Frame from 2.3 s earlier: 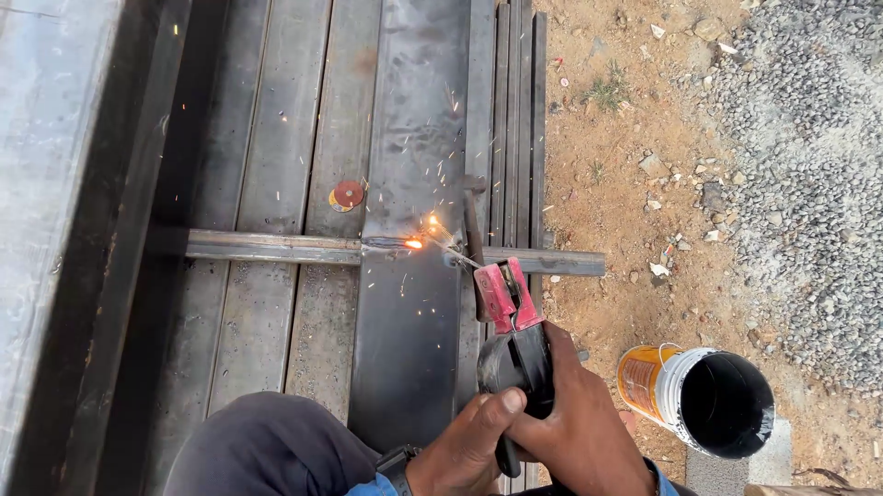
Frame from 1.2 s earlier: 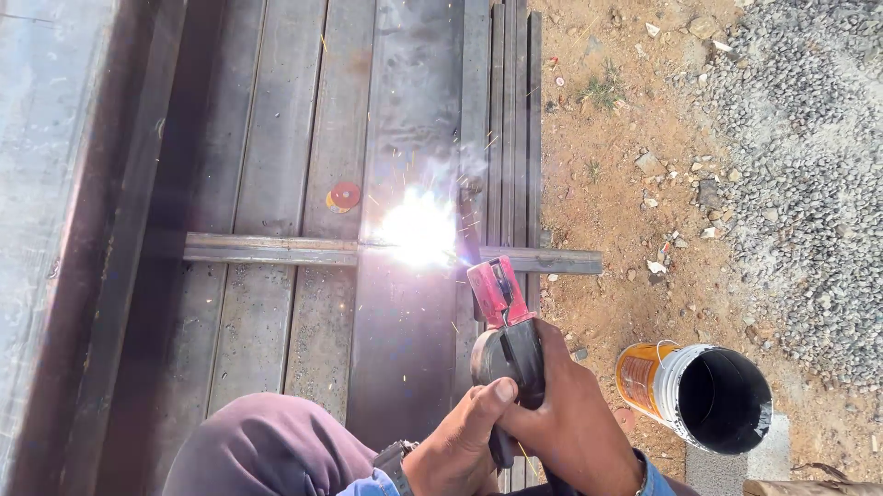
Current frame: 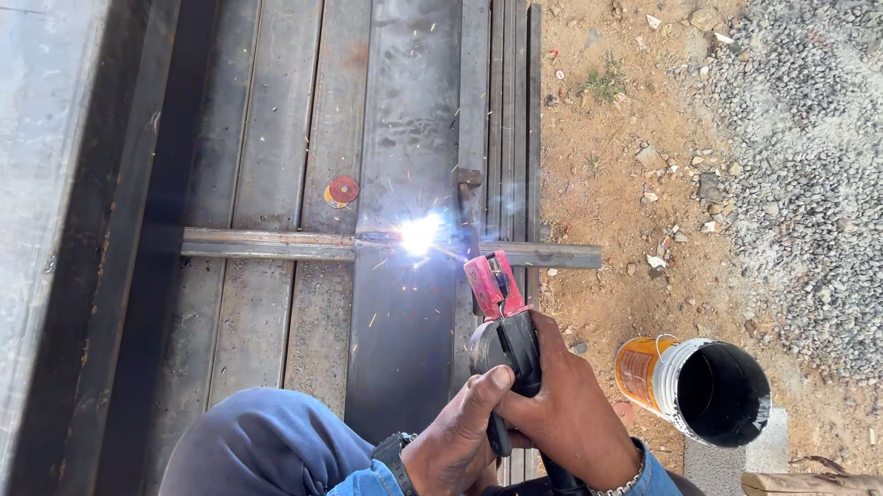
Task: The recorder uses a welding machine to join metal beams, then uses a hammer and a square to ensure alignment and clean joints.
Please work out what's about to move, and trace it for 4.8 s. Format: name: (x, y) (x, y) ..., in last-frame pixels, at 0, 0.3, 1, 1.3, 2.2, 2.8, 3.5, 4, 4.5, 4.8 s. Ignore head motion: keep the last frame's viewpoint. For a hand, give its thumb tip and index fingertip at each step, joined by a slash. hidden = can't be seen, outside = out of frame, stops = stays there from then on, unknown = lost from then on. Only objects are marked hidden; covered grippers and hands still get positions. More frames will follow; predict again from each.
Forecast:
right hand: (482, 384)/(529, 308) (490, 386)/(539, 304) (486, 375)/(533, 305) (484, 374)/(530, 304) (491, 376)/(533, 306) stops

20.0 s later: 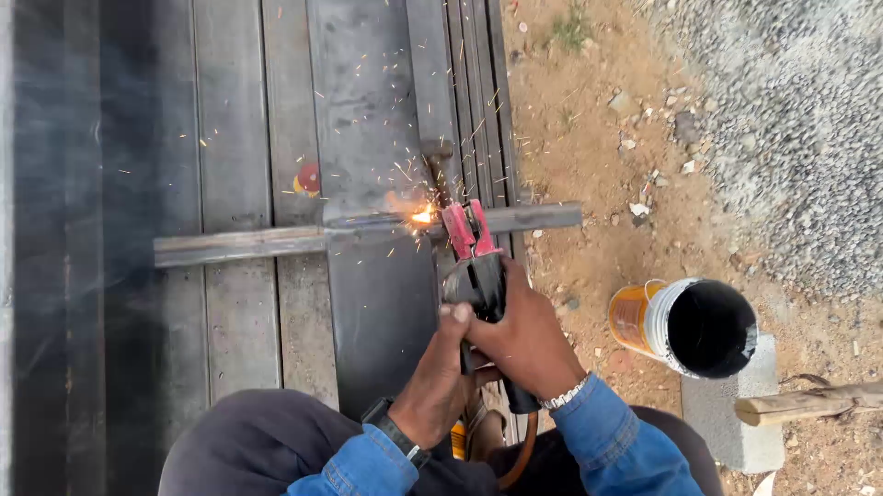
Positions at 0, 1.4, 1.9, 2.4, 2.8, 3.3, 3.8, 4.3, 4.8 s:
red and black electrode holder: (479, 271) hidden (811, 268) (753, 297) (787, 292) outside (769, 290) (758, 276) (767, 278)
yellow box of welding rods: (458, 440) (458, 440) (458, 440) (458, 440) (458, 440) (458, 440) (458, 440) (458, 440) (489, 402)

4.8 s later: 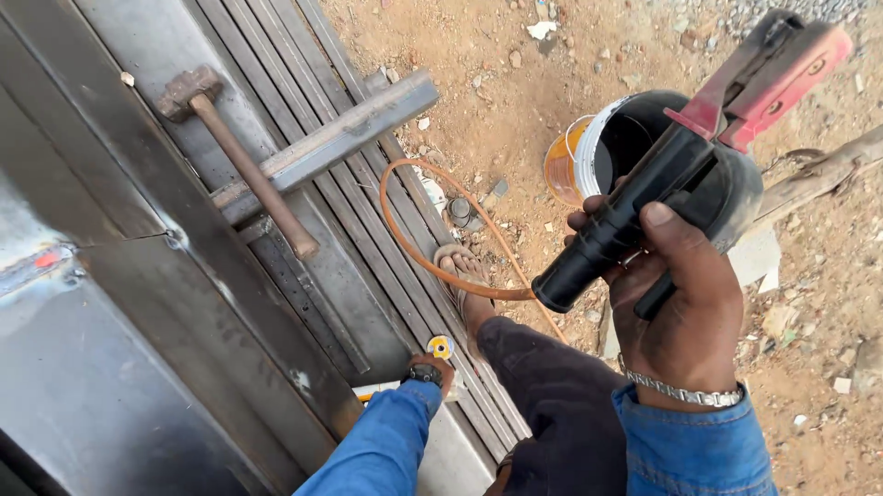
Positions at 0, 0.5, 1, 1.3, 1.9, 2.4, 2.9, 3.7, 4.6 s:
red and black electrode holder: (683, 165) (697, 171) (700, 175) (681, 168) (669, 159) (654, 182) (660, 185) (670, 182) (719, 224)
dark metal try square: (320, 306) (309, 278) (342, 253) (319, 238) (326, 245) stops
yellow box of welding rods: (393, 393) (423, 386) (423, 386) (423, 386) (379, 363) (348, 332) (352, 331) (349, 335) (342, 379)
left hand: (432, 350)/(430, 343) (366, 317)/(350, 306) (374, 254)/(371, 249) (349, 239)/(338, 226) (412, 344)/(414, 335) (407, 299)/(409, 295) (424, 294)/(421, 286) (407, 302)/(414, 294) (596, 388)/(587, 383)
right hand: (663, 214)/(638, 173) (675, 223)/(647, 193) (674, 226)/(646, 193) (668, 212)/(634, 184) (657, 205)/(625, 178) (640, 217)/(618, 183) (652, 222)/(629, 194) (647, 233)/(628, 202) (681, 262)/(656, 222)

